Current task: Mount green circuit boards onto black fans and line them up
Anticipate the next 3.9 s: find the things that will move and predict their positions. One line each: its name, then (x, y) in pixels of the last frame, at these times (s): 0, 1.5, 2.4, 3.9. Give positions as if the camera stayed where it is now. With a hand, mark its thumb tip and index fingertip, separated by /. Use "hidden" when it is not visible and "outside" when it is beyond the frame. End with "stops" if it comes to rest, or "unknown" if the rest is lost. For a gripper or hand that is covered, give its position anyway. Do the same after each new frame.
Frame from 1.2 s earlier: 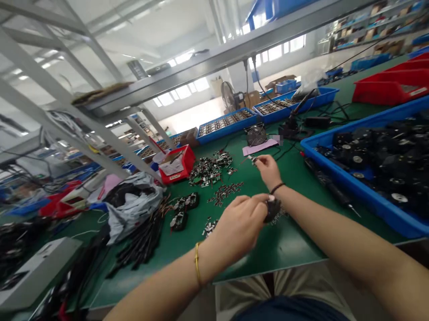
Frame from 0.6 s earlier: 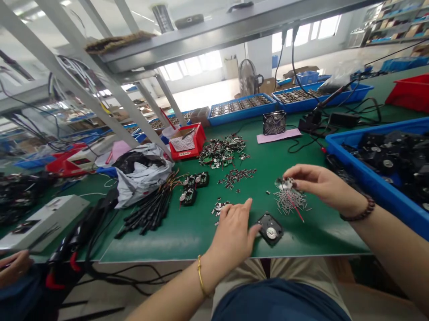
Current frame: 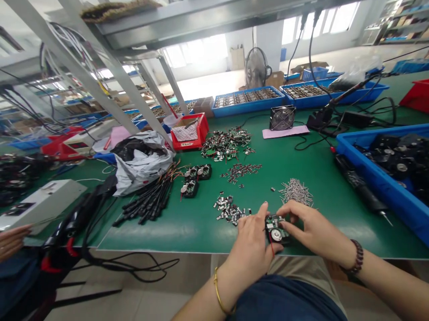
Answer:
green circuit board with red wire: (273, 224) (200, 181) hidden (200, 180)
black fan housing: (276, 231) (201, 185) hidden (199, 183)
left hand: (274, 243)/(267, 205) (200, 193)/(201, 176) (226, 149)/(222, 146) (246, 174)/(245, 167)
right hand: (283, 222)/(278, 220) (300, 202)/(291, 190) (273, 165)/(269, 163) (251, 169)/(246, 169)

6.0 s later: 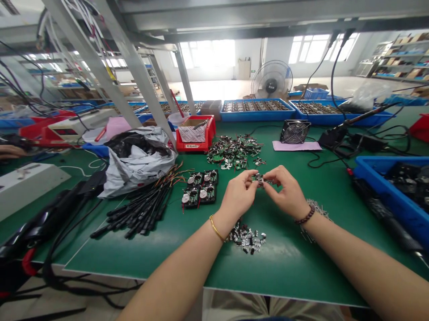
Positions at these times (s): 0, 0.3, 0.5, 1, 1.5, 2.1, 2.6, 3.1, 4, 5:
green circuit board with red wire: (259, 180) (258, 179) (258, 180) (258, 179) (257, 175) (249, 169) (248, 169) (250, 169) (289, 275) (299, 267)
black fan housing: hidden hidden hidden hidden hidden hidden hidden (403, 174) (291, 289) (302, 277)
left hand: (257, 182)/(260, 173) (257, 182)/(259, 172) (257, 182)/(259, 172) (258, 183)/(260, 173) (261, 179)/(252, 170) (258, 173)/(246, 165) (254, 172)/(246, 165) (254, 172)/(249, 163) (297, 288)/(291, 266) (292, 291)/(295, 233)
right hand: (264, 182)/(264, 182) (263, 183)/(263, 182) (264, 183)/(263, 182) (264, 181)/(263, 181) (272, 188)/(263, 174) (390, 184)/(393, 177) (379, 182)/(378, 174) (386, 162)/(395, 168) (305, 302)/(294, 270) (310, 270)/(308, 267)

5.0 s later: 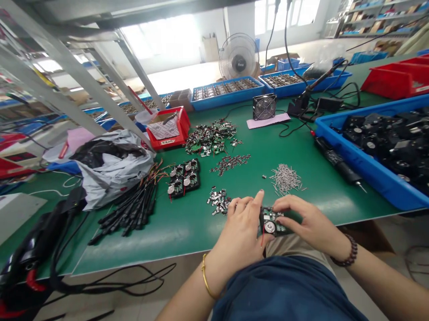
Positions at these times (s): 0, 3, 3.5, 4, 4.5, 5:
green circuit board with red wire: (271, 217) (163, 178) (167, 175) (162, 173) stops
black fan housing: (273, 223) (162, 181) (166, 179) (161, 176) stops
left hand: (269, 236)/(265, 193) (163, 189)/(156, 177) (161, 188)/(158, 173) (152, 180)/(148, 164) (232, 158)/(238, 151) (225, 165)/(235, 160)

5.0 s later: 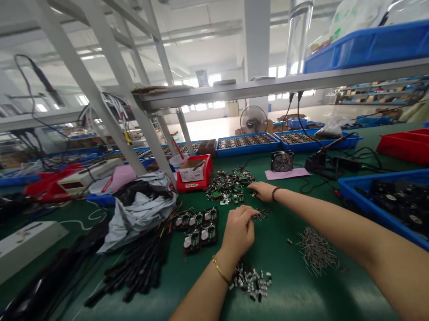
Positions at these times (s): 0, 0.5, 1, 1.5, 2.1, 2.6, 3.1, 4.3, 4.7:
green circuit board with red wire: (253, 192) (260, 208) (268, 221) (257, 211) (245, 203) (247, 205) (248, 206) (262, 224) (247, 208)
left hand: (250, 220)/(261, 215) (257, 212)/(255, 205) (272, 231)/(267, 214) (258, 211)/(254, 203) (242, 203)/(241, 196) (246, 203)/(244, 197) (247, 203)/(245, 197) (261, 223)/(263, 217) (245, 208)/(246, 202)
right hand: (247, 194)/(246, 188) (261, 212)/(257, 205) (272, 225)/(263, 215) (274, 246)/(270, 236) (266, 231)/(253, 220) (264, 230)/(257, 227) (265, 228)/(258, 222) (267, 220)/(262, 221) (274, 217)/(266, 209)

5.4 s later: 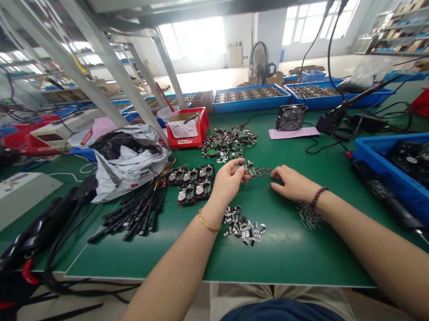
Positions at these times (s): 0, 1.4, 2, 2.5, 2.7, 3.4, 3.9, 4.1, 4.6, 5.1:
green circuit board with red wire: (248, 168) (260, 175) (257, 176) (271, 174) (408, 208) outside outside (382, 281) (296, 240) (294, 242)
black fan housing: hidden hidden hidden hidden hidden outside (297, 243) (291, 243) (296, 248) (295, 250)
left hand: (246, 167)/(247, 160) (258, 178)/(260, 166) (262, 177)/(260, 169) (278, 176)/(267, 168) (363, 172)/(355, 165) outside (300, 262)/(292, 222) (307, 275)/(279, 236) (285, 260)/(290, 213) (291, 266)/(294, 232)
right hand: (271, 184)/(269, 179) (267, 176)/(263, 175) (267, 178)/(258, 177) (279, 181)/(276, 174) (418, 215)/(410, 209) unknown

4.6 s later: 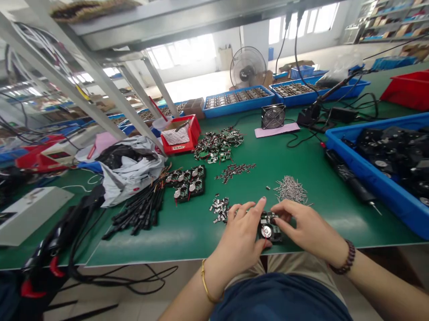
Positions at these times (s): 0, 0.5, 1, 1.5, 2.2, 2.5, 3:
left hand: (264, 239)/(265, 199) (269, 243)/(269, 214) (266, 242)/(267, 211) (267, 244)/(268, 222) stops
right hand: (279, 218)/(273, 217) (277, 221)/(271, 217) (275, 219)/(272, 217) (283, 224)/(280, 221) (288, 238)/(276, 231) (285, 239)/(274, 232) (288, 238)/(276, 231)

